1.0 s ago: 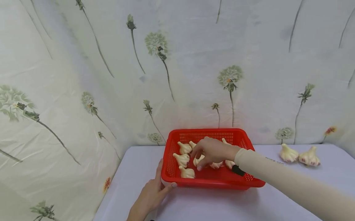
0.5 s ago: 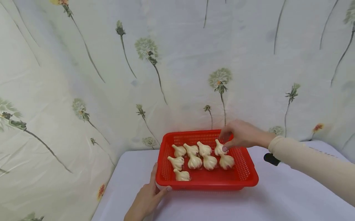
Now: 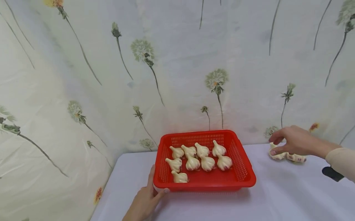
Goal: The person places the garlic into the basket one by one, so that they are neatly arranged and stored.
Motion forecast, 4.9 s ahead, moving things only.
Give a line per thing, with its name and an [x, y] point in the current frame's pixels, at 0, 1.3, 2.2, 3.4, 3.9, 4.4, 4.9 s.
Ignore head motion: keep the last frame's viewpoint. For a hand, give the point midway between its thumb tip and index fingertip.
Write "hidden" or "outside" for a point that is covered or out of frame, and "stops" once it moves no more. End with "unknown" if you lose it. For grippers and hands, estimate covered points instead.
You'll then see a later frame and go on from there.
white garlic bulb: [277, 152] [276, 152] [274, 154] [256, 138] [243, 135] [226, 143] [208, 162]
right hand: [271, 147] [282, 155] [280, 154] [260, 139] [247, 137] [230, 147] [214, 161]

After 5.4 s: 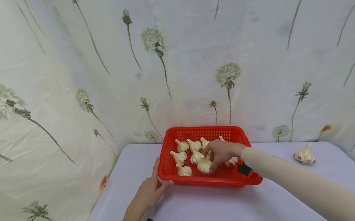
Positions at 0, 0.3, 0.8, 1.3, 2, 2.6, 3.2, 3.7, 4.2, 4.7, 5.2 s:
white garlic bulb: [205, 165] [204, 167] [202, 169] [199, 171] stops
white garlic bulb with purple streaks: [305, 156] [305, 156] [305, 156] [305, 156] [305, 156] [305, 156] [306, 153] [306, 153] [304, 152] [303, 152] [297, 144]
right hand: [211, 163] [210, 165] [206, 169] [205, 169] [222, 143] [286, 134] [315, 150] [310, 155] [307, 155] [306, 153] [299, 144]

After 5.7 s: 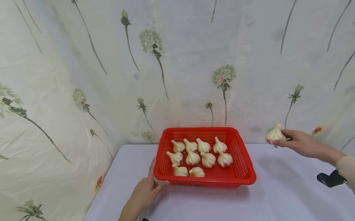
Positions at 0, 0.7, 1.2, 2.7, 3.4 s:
white garlic bulb with purple streaks: [275, 135] [246, 134] [223, 148] [209, 171] [212, 171]
right hand: [277, 138] [249, 138] [229, 148] [216, 173] [219, 168]

